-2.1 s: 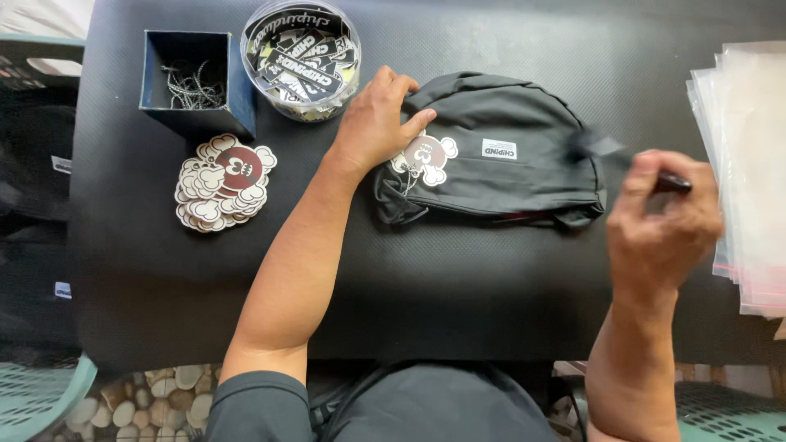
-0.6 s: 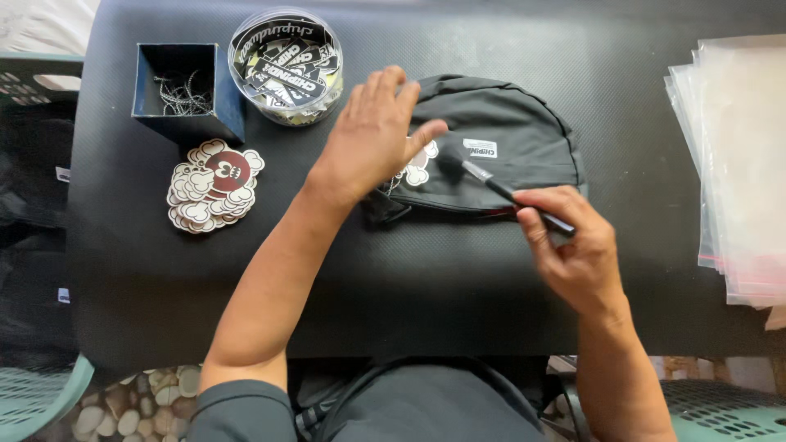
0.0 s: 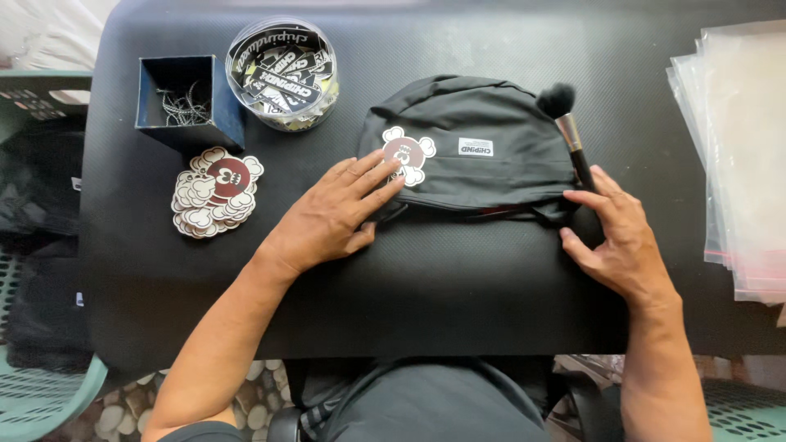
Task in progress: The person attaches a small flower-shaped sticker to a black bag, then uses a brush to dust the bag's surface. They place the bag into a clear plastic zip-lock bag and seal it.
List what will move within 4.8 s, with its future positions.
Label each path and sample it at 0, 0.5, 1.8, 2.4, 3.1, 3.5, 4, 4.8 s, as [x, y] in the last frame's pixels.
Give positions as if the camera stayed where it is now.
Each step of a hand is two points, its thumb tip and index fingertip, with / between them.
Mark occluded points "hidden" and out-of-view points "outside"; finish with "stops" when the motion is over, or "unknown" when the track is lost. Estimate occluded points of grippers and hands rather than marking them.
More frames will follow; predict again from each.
black fabric bag with hang tag: [472, 147] [473, 140] [475, 168] stops
black makeup brush: [576, 150] [592, 130] [472, 184] [504, 154] [596, 178] [629, 186] [606, 129] [452, 187]
left hand: [368, 223]/[402, 181] [372, 200]/[401, 164] [388, 128]/[386, 133] [380, 124]/[387, 134] stops
right hand: [566, 232]/[568, 195] [588, 199]/[581, 169] [487, 205]/[487, 194] [514, 171]/[512, 157] [629, 174]/[619, 183] [653, 170]/[640, 185] [615, 141]/[615, 129] [473, 198]/[466, 184]

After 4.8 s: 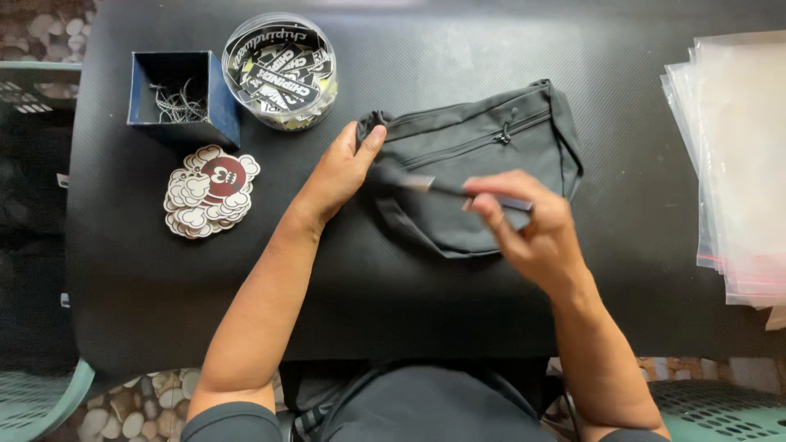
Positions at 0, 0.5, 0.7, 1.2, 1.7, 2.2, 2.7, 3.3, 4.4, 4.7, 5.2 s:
black fabric bag with hang tag: [472, 169] [472, 170] [473, 170] [480, 169] [625, 202] [552, 198] [466, 212] stops
black makeup brush: [452, 190] [459, 197] [563, 164] [660, 177] [715, 161] [756, 267] [557, 208] [503, 170] [509, 160] [551, 169] [469, 146]
left hand: [383, 125]/[386, 138] [389, 133]/[384, 140] [391, 142]/[389, 133] [405, 139]/[399, 115] [517, 219]/[566, 210] [429, 111]/[447, 107] [356, 118]/[406, 89] [405, 149]/[381, 106] [405, 147]/[393, 104] [409, 152]/[413, 123] [412, 157]/[402, 111]
right hand: [473, 202]/[466, 188] [487, 207]/[474, 196] [580, 177]/[578, 165] [657, 206]/[673, 179] [674, 193]/[710, 152] [637, 242]/[688, 273] [576, 264]/[582, 215] [544, 166]/[541, 144] [570, 156]/[560, 153] [609, 152]/[593, 161] [503, 142]/[494, 134]

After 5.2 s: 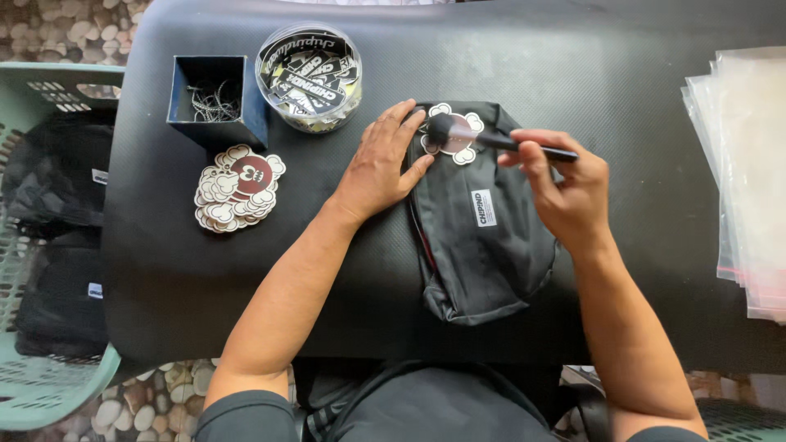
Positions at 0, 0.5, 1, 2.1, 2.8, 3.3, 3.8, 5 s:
black fabric bag with hang tag: [484, 211] [484, 211] [484, 211] [484, 211] [484, 211] [484, 213] [492, 254] [497, 258]
black makeup brush: [501, 142] [508, 152] [631, 153] [679, 163] [684, 168] stops
clear zip-lock bag: [759, 182] [759, 182] [759, 182] [759, 182] [759, 182] [721, 145] [693, 119] [471, 78]
left hand: [432, 160]/[424, 116] [426, 158]/[424, 120] [423, 156]/[423, 118] [407, 235]/[398, 209] [469, 296]/[455, 244] [490, 305]/[505, 295] [508, 384]/[509, 343] [428, 103]/[410, 91]
right hand: [525, 146]/[516, 138] [521, 154]/[508, 159] [674, 146]/[649, 152] [678, 197]/[686, 180] unknown

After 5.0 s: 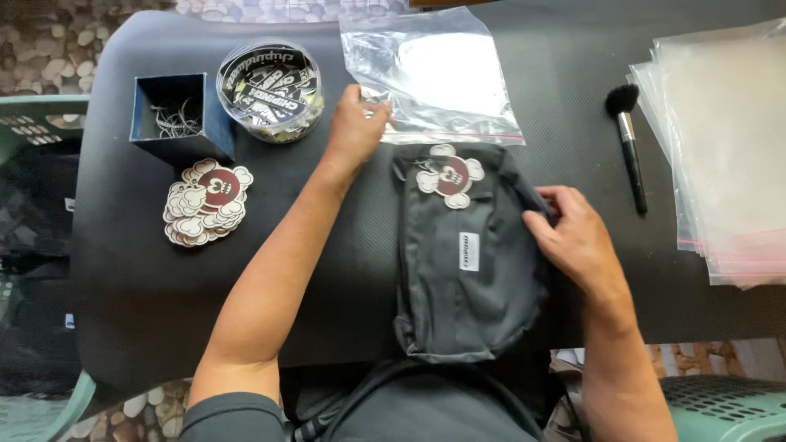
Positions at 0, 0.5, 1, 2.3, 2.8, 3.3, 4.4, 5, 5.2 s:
black fabric bag with hang tag: [472, 252] [558, 268] [557, 267] [466, 220] [459, 212] [456, 188] [446, 119] [453, 143] [466, 188]
clear zip-lock bag: [430, 80] [431, 85] [432, 85] [444, 82] [443, 86] [441, 88] [443, 92] [448, 107] [459, 138]
left hand: [390, 106]/[373, 96] [403, 142]/[380, 97] [425, 138]/[419, 139] [450, 155]/[450, 158] [452, 153]/[457, 156] [407, 167]/[413, 169] [391, 170]/[391, 165] [395, 203]/[399, 193] [398, 240]/[400, 233]
right hand: [527, 217]/[538, 192] [622, 238]/[633, 213] [612, 231]/[632, 216] [525, 226]/[575, 185] [489, 238]/[519, 193] [474, 278]/[455, 258] [478, 200]/[471, 171] [505, 227]/[505, 186] [480, 303]/[475, 252]

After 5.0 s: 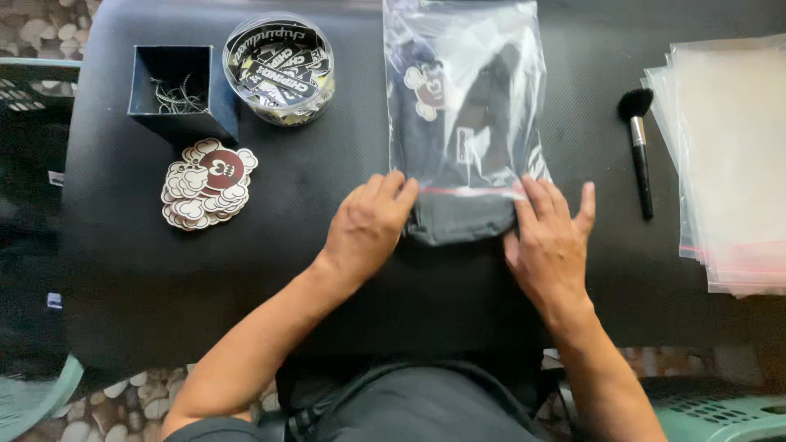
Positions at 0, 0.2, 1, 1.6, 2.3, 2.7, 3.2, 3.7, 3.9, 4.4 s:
black fabric bag with hang tag: [464, 141] [475, 188] [480, 133] [481, 123] [473, 121] stops
clear zip-lock bag: [464, 104] [476, 138] [481, 131] [482, 130] [481, 128] [477, 125] [465, 121] [462, 119] stops
black rectangular logo sticker: hidden hidden hidden hidden hidden hidden hidden [270, 75] [274, 50] [444, 139]
left hand: [404, 199]/[409, 189] [408, 238]/[410, 231] [416, 232]/[418, 228] [430, 226]/[436, 206] [429, 216]/[436, 214] [425, 223]/[432, 219] [416, 229]/[425, 224] [410, 223]/[422, 221] [413, 224]/[422, 222] [429, 209]/[434, 209]
right hand: [511, 229]/[514, 188] [484, 303]/[484, 253] [471, 238]/[473, 215] [477, 229]/[503, 195] [468, 217]/[471, 214] [449, 229]/[457, 211] [288, 83]/[297, 77] [288, 75]/[288, 70] [289, 52]/[282, 48] [447, 149]/[442, 144]

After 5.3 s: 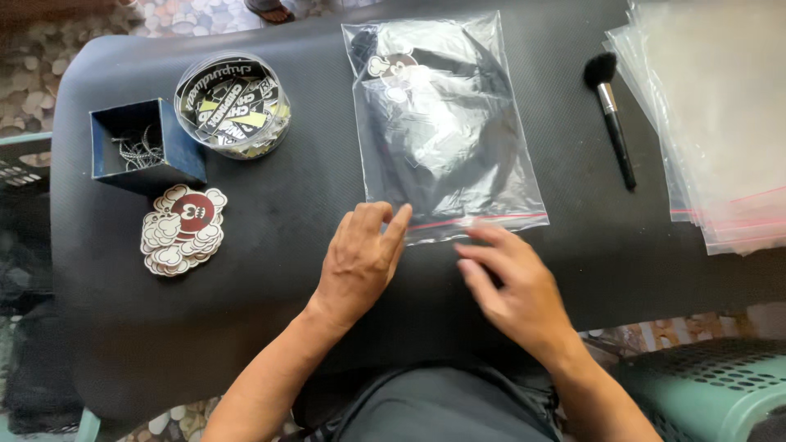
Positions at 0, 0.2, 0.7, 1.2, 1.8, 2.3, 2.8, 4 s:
black fabric bag with hang tag: [440, 120] [440, 120] [452, 120] [464, 164] [457, 171] [446, 178] [438, 209] [440, 206]
clear zip-lock bag: [441, 128] [449, 121] [452, 128] [464, 165] [461, 174] [442, 181] [432, 208] [435, 202]
black rectangular logo sticker: hidden hidden hidden [472, 185] [491, 179] [454, 156] [446, 174] [451, 168]
left hand: [399, 224]/[407, 207] [393, 232]/[404, 220] [409, 247]/[409, 243] [408, 143]/[387, 121] [378, 236]/[350, 228] [367, 230]/[342, 217] [385, 126]/[376, 105] [362, 83]/[357, 66]
right hand: [464, 257]/[463, 238] [553, 215]/[578, 199] [522, 251]/[515, 261] [541, 256]/[539, 251] [563, 166]/[571, 157] [501, 102]/[495, 85] [463, 95]/[466, 80] [512, 77]/[517, 66]

